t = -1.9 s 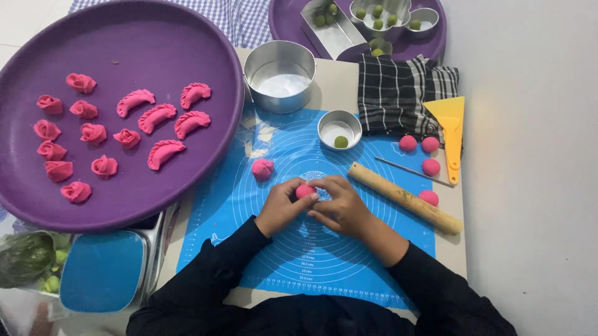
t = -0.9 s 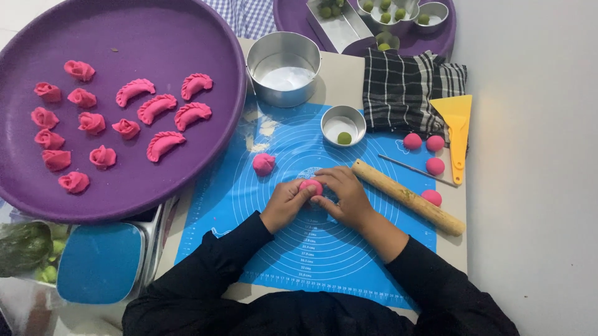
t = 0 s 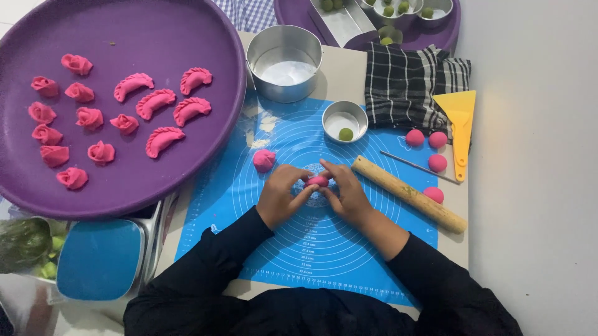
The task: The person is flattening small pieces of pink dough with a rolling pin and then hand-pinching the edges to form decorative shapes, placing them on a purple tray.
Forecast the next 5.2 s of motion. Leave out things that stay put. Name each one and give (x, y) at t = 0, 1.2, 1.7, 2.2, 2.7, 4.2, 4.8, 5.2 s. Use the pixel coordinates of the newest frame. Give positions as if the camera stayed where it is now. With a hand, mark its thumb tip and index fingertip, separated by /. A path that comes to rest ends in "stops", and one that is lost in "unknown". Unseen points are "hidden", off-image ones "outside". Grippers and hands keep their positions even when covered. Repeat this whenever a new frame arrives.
left hand: (318, 187)/(316, 171) (312, 184)/(312, 181) (314, 186)/(313, 183) (322, 193)/(314, 183) (316, 187)/(315, 168) (314, 187)/(312, 181) (305, 178)/(309, 176) (314, 186)/(314, 179)
right hand: (318, 189)/(321, 161) (311, 192)/(313, 180) (318, 186)/(318, 181) (319, 185)/(317, 182) (315, 189)/(315, 186) (318, 185)/(318, 184) (311, 193)/(314, 180) (314, 193)/(319, 194)

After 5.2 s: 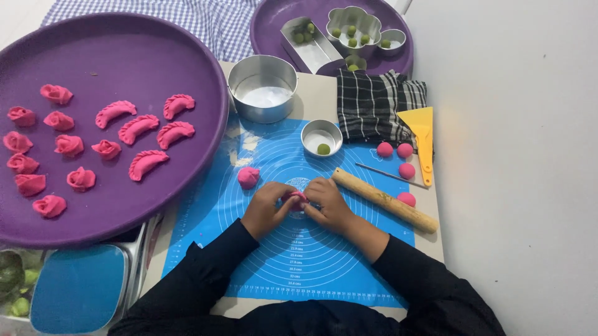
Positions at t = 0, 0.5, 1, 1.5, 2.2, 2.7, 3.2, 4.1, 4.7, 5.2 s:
left hand: (298, 198)/(298, 191) (295, 198)/(298, 195) (303, 200)/(301, 199) (303, 203)/(301, 182) (301, 202)/(302, 185) (298, 198)/(301, 191) (301, 206)/(303, 188) (304, 204)/(306, 197) (287, 186)/(297, 177) (308, 212)/(312, 191)
right hand: (299, 205)/(303, 206) (297, 203)/(299, 202) (299, 204)/(304, 206) (303, 202)/(303, 201) (301, 202)/(302, 201) (300, 198)/(301, 197) (300, 199)/(301, 201) (302, 197)/(301, 194) (295, 207)/(290, 202) (300, 202)/(302, 200)

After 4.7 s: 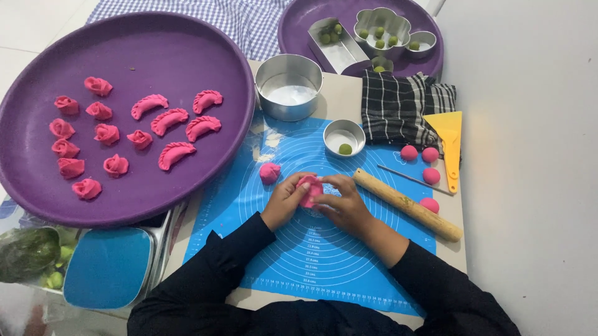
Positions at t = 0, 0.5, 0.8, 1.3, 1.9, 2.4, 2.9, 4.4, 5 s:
pink dough piece: (309, 190) (316, 200) (318, 198) (321, 200) (321, 201) (321, 197) (323, 194) (317, 188) (322, 200)
left hand: (308, 182)/(319, 175) (328, 210)/(332, 189) (325, 201)/(331, 189) (324, 199)/(332, 195) (318, 194)/(328, 198) (315, 192)/(323, 180) (326, 204)/(321, 186) (315, 191)/(323, 182) (334, 216)/(338, 191)
right hand: (315, 204)/(310, 198) (320, 200)/(322, 198) (321, 196)/(323, 195) (322, 198)/(325, 197) (323, 205)/(323, 191) (320, 199)/(322, 191) (331, 189)/(331, 192) (317, 200)/(319, 189) (324, 209)/(329, 179)

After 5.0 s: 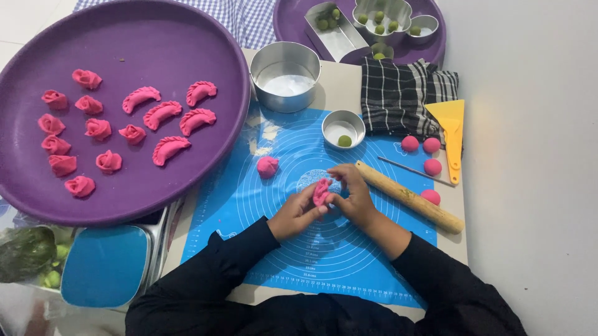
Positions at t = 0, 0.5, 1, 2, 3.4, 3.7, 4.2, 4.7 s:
pink dough piece: (321, 192) (323, 195) (320, 199) (320, 202) (311, 197) (306, 200) (300, 195) (295, 196)
left hand: (334, 209)/(337, 183) (318, 197)/(331, 190) (317, 201)/(333, 196) (326, 201)/(327, 197) (321, 190)/(328, 190) (323, 193)/(313, 193) (323, 190)/(317, 188) (315, 187)/(307, 201)
right hand: (323, 202)/(328, 171) (322, 204)/(311, 184) (319, 198)/(314, 183) (318, 210)/(315, 195) (308, 210)/(319, 182) (307, 210)/(316, 181) (311, 205)/(318, 175) (310, 208)/(313, 180)

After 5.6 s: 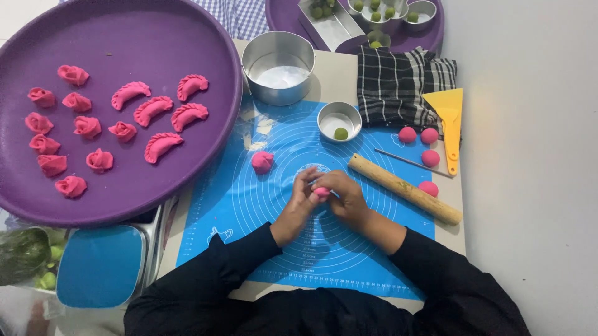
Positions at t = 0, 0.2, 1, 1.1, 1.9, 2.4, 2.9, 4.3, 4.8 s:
left hand: (316, 193)/(314, 167) (328, 206)/(327, 178) (320, 192)/(326, 175) (328, 202)/(329, 177) (306, 186)/(320, 189) (329, 210)/(324, 216) (313, 195)/(319, 199) (330, 207)/(321, 205) (322, 192)/(314, 200)
right hand: (315, 194)/(311, 189) (315, 198)/(311, 198) (318, 202)/(311, 189) (322, 201)/(312, 192) (312, 204)/(317, 191) (320, 234)/(317, 191) (317, 228)/(305, 180) (330, 211)/(320, 187) (320, 194)/(319, 175)

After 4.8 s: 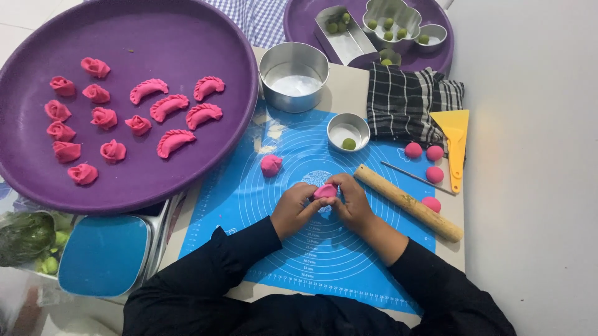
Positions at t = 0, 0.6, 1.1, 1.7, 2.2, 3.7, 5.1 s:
pink dough piece: (325, 192) (323, 199) (320, 199) (318, 204) (318, 207) (299, 192) (287, 172)
left hand: (328, 198)/(320, 206) (323, 195)/(325, 213) (328, 205)/(322, 208) (322, 197)/(325, 205) (334, 212)/(326, 211) (312, 187)/(319, 197) (302, 171)/(300, 172)
right hand: (326, 199)/(325, 181) (321, 209)/(327, 198) (321, 210)/(323, 193) (320, 230)/(309, 185) (320, 217)/(313, 197) (318, 205)/(318, 190) (319, 203)/(317, 188)

